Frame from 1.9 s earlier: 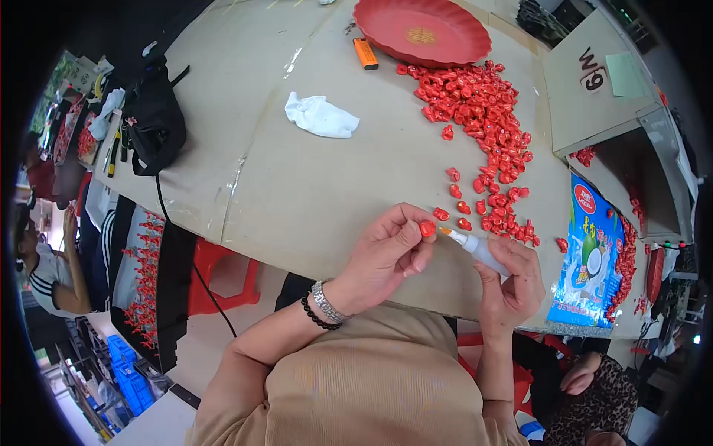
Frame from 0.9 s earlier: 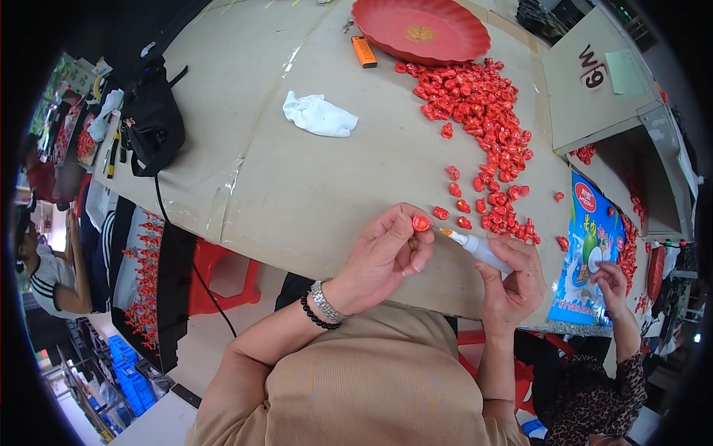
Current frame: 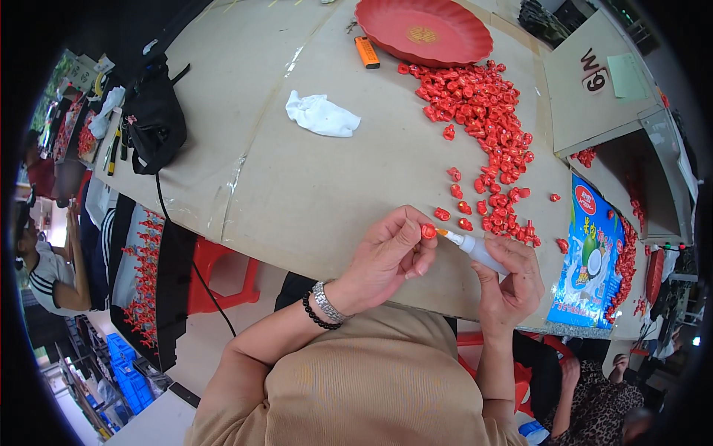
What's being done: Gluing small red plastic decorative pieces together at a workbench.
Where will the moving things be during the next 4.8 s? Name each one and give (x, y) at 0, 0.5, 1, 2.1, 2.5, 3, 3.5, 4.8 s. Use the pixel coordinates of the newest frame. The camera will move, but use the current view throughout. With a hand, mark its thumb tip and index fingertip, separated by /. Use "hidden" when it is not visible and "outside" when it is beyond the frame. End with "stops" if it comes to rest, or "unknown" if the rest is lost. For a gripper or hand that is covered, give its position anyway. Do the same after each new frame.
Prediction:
small white glue bottle with orange tip: (479, 251) (567, 255) (523, 281) (496, 278) (492, 283) (488, 284) (494, 284) (483, 272)
small red plastic bell-shaped piece: (428, 232) (426, 231) (422, 230) (442, 248) (442, 252) (443, 254) (449, 269) (442, 260)
small red plastic cap piece: hidden (501, 266) (500, 266) (457, 253) (455, 256) (455, 257) (458, 270) (452, 260)
left hand: (412, 217)/(428, 234) (411, 216)/(424, 235) (404, 212)/(419, 236) (441, 252)/(443, 241) (440, 257)/(440, 246) (439, 260)/(439, 247) (447, 275)/(440, 267) (439, 263)/(439, 253)
right hand: (476, 260)/(492, 246) (545, 252)/(562, 234) (501, 276)/(508, 263) (457, 266)/(470, 256) (456, 266)/(469, 261) (456, 269)/(467, 261) (457, 278)/(469, 276) (444, 269)/(456, 262)

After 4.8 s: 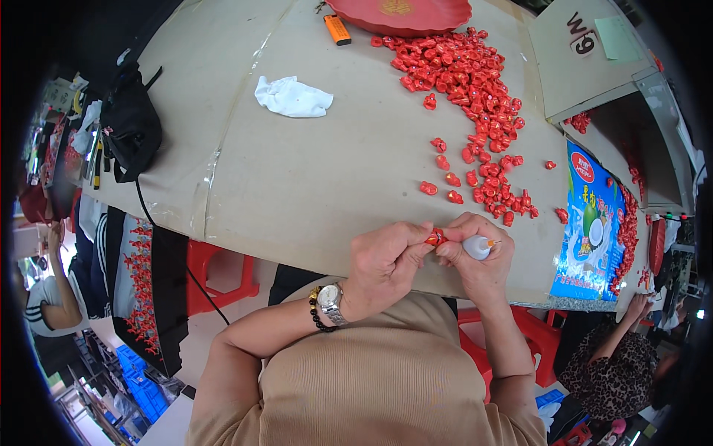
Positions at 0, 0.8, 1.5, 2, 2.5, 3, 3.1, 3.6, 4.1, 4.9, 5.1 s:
small white glue bottle with orange tip: (478, 248) (486, 245) (480, 248) (489, 253) (589, 231) hidden hidden hidden hidden hidden hidden
small red plastic bell-shaped piece: (432, 237) (438, 237) (437, 239) (444, 244) (562, 206) hidden hidden hidden hidden hidden hidden
small red plastic cap piece: (441, 236) (448, 235) (445, 236) (453, 242) (568, 212) hidden hidden hidden hidden hidden hidden
handful of red plastic pieces: hidden hidden hidden hidden hidden hidden hidden hidden (380, 95) (409, 157) (419, 180)
left hand: (428, 240)/(428, 230) (430, 230)/(424, 236) (434, 238)/(426, 238) (439, 242)/(433, 243) (434, 151)/(406, 106) (458, 99)/(437, 67) (449, 94)/(434, 70) (414, 127)/(407, 118) (358, 65)/(373, 78) (456, 126)/(458, 153) (476, 166)/(497, 183)
right hand: (436, 246)/(447, 239) (440, 245)/(456, 232) (435, 246)/(459, 243) (447, 249)/(461, 241) (574, 216)/(576, 215) (565, 192)/(570, 191) (567, 188)/(573, 187) (601, 211)/(611, 209) (544, 191)/(547, 186) (454, 171)/(467, 161) (456, 173)/(470, 163)

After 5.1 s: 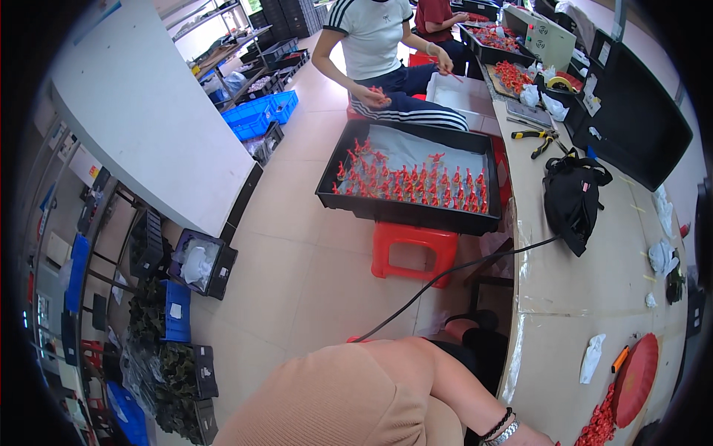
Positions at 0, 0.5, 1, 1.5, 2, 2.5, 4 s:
handful of red plastic pieces: (545, 444) outside outside outside (523, 434) (519, 442) outside
small red plastic bell-shaped piece: hidden hidden hidden hidden (545, 439) (540, 443) outside
left hand: outside outside outside outside (549, 430)/(544, 441) (544, 434)/outside (545, 434)/outside

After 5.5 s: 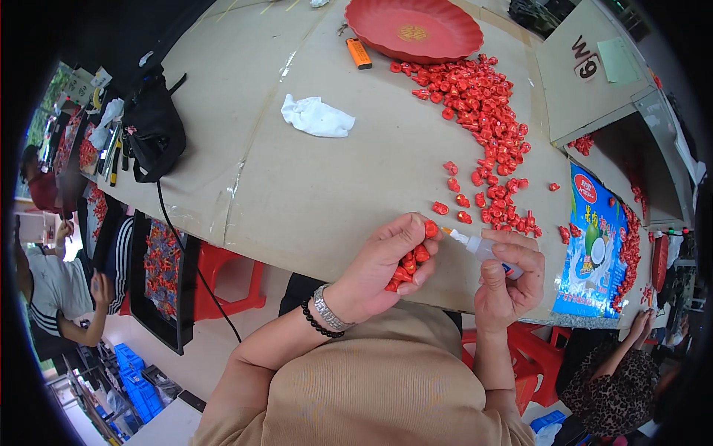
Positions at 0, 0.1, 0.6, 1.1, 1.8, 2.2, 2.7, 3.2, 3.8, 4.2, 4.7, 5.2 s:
small white glue bottle with orange tip: (488, 251) (488, 251) (494, 252) (496, 254) (503, 253) (495, 246) (490, 248) (495, 248) (487, 248) (489, 249) (491, 249) (499, 253)
left hand: (414, 215)/(433, 236) (413, 216)/(432, 236) (416, 220)/(431, 228) (418, 227)/(428, 223) (416, 226)/(427, 220) (401, 211)/(424, 241) (399, 206)/(408, 255) (401, 206)/(406, 255) (405, 208)/(409, 255) (404, 207)/(408, 256) (404, 207)/(408, 256) (405, 216)/(423, 244)
right hand: (486, 260)/(498, 252) (485, 260)/(497, 252) (496, 261)/(507, 250) (499, 265)/(511, 254) (509, 257)/(519, 247) (504, 249)/(512, 240) (499, 250)/(507, 239) (503, 250)/(511, 241) (492, 251)/(505, 240) (498, 252)/(505, 241) (499, 251)/(508, 242) (510, 255)/(517, 245)

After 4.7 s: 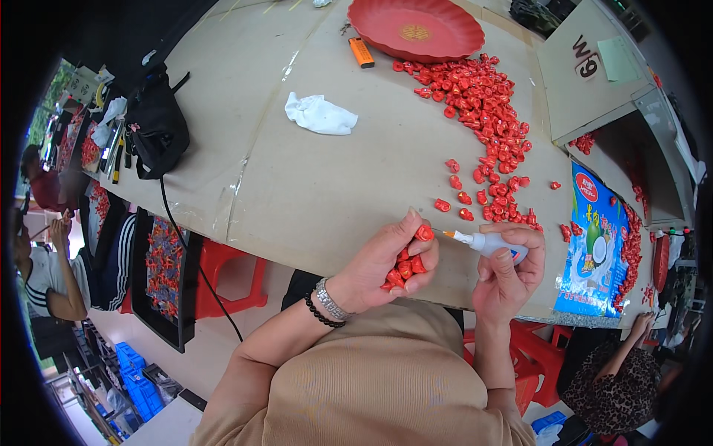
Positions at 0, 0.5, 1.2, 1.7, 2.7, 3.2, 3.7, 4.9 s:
small white glue bottle with orange tip: (494, 245) (502, 250) (496, 247) (497, 250) (497, 258) (535, 230) (493, 220) (489, 241)
handful of red plastic pieces: (404, 269) (409, 266) (409, 267) (408, 267) (408, 272) (393, 251) (386, 243) (403, 242)
small red plastic bell-shaped piece: (424, 232) (429, 226) (428, 228) (426, 227) (426, 239) (407, 212) (405, 198) (436, 225)
left hand: (407, 203)/(411, 252) (408, 212)/(426, 240) (411, 217)/(426, 242) (407, 216)/(426, 240) (411, 227)/(428, 247) (389, 204)/(408, 222) (390, 192)/(408, 207) (430, 229)/(428, 236)
right hand: (501, 247)/(510, 238) (512, 251)/(519, 242) (507, 250)/(513, 239) (509, 254)/(515, 243) (509, 261)/(516, 249) (523, 236)/(534, 218) (477, 222)/(492, 207) (456, 235)/(468, 227)

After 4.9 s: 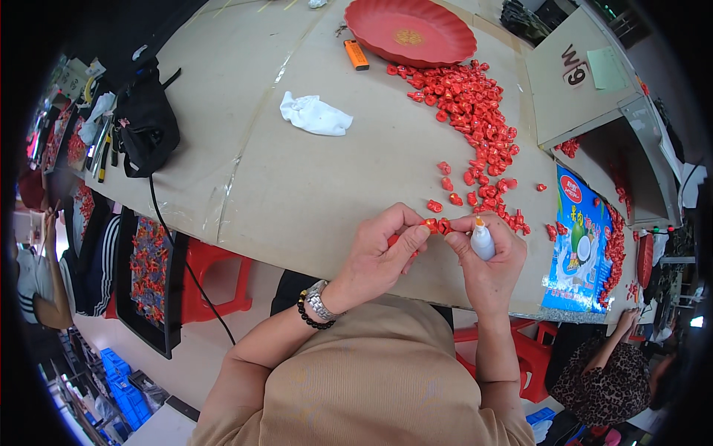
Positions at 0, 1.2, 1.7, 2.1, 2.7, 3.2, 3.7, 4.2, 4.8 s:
small white glue bottle with orange tip: (481, 240) (472, 257) (481, 247) (482, 254) (482, 255) (486, 277) (551, 257) (577, 251) (507, 236)
handful of red plastic pieces: (398, 242) hidden hidden (407, 282) hidden hidden (404, 258) stops
small red plastic bell-shaped piece: (430, 225) (434, 247) (441, 238) (436, 251) (438, 258) (444, 270) (514, 246) (560, 229) hidden
small red plastic cap piece: (443, 225) (441, 248) (449, 242) (446, 252) (448, 257) (453, 270) (525, 248) (569, 236) hidden
left hand: (425, 229)/(422, 236) (432, 249)/(428, 247) (434, 239)/(427, 247) (426, 235)/(423, 272) (432, 262)/(430, 258) (431, 272)/(432, 265) (440, 265)/(434, 251) (410, 227)/(429, 230) (414, 220)/(438, 210)
right hand: (449, 235)/(461, 226) (440, 257)/(455, 252) (447, 252)/(458, 242) (446, 256)/(450, 244) (447, 257)/(454, 252) (440, 275)/(456, 265) (525, 245)/(532, 240) (562, 241)/(565, 238) (496, 244)/(501, 215)

